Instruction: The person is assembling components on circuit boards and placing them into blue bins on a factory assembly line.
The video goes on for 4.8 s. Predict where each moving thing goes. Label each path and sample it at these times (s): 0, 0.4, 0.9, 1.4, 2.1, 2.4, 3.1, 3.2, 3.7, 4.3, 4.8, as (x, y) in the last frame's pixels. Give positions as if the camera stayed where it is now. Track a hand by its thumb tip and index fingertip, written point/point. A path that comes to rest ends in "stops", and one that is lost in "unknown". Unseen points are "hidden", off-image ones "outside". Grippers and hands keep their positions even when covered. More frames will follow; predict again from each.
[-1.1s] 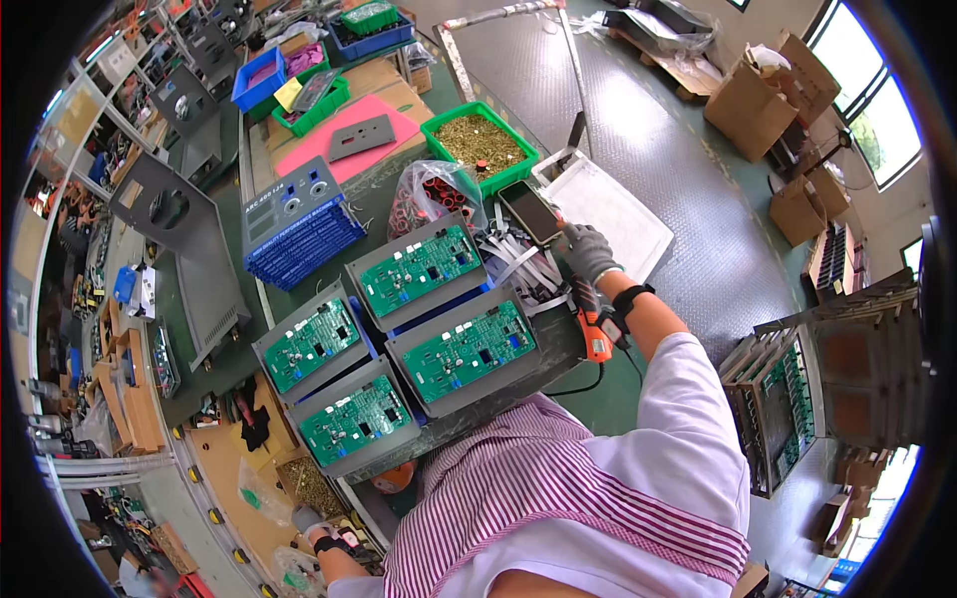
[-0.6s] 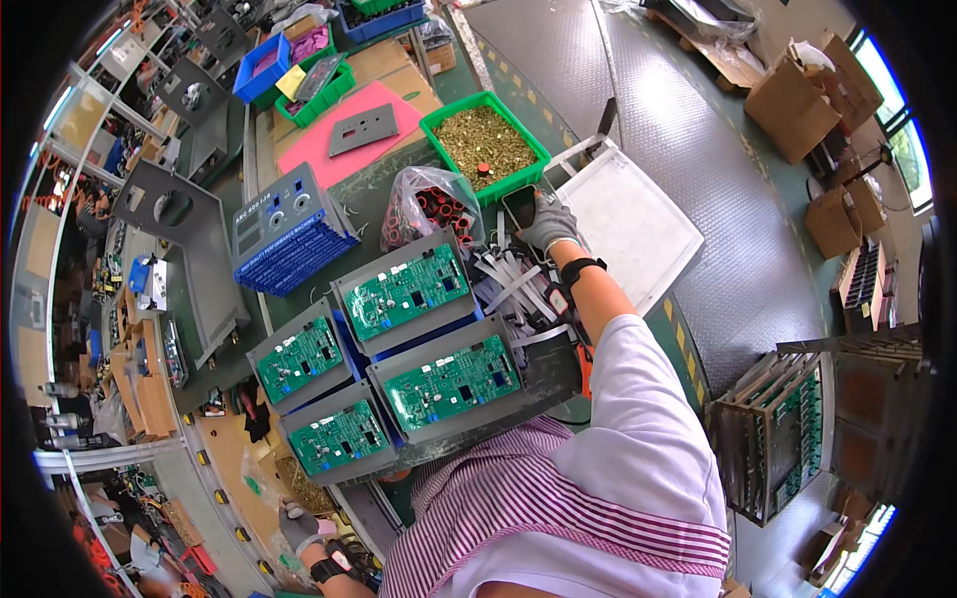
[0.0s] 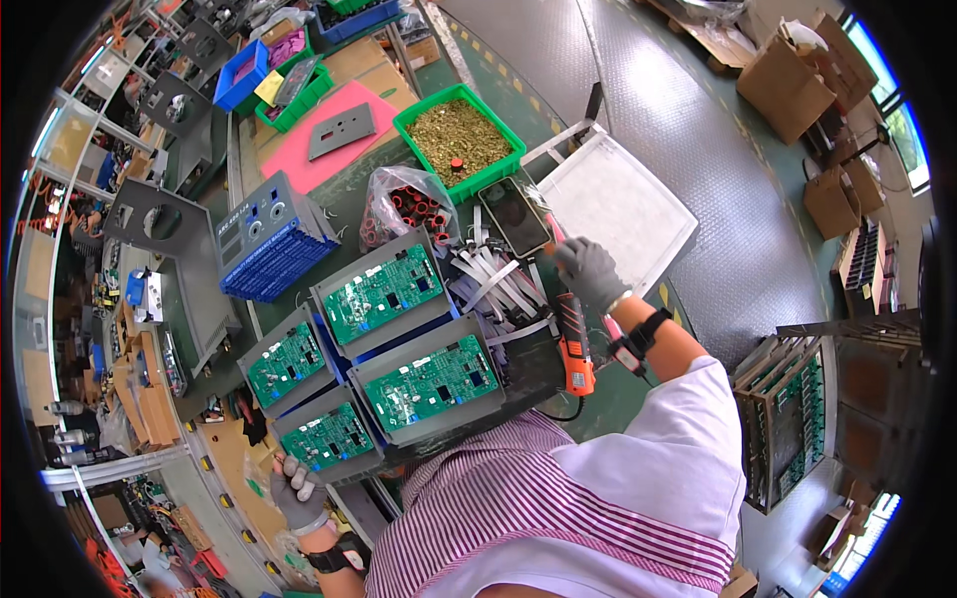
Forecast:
orange corded electric screwdriver: (573, 339) (574, 341) (592, 341) (799, 451) (745, 416) (842, 448) (885, 467) (882, 464) (850, 491) (810, 492) (743, 439)
left hand: (270, 463)/(277, 460) (308, 432)/(313, 430) (336, 434)/(339, 428) (378, 431)/(384, 425) (377, 430)/(385, 427) (406, 430)/(414, 430) (476, 455)/(480, 459) (488, 453)/(490, 457) (628, 470)/(640, 450) (640, 516)/(628, 517) (703, 493)/(689, 483)
right hand: (559, 271)/(551, 250) (579, 347)/(560, 340) (598, 343)/(579, 333) (841, 487)/(841, 405) (696, 394)/(773, 366) (863, 457)/(871, 401) unknown

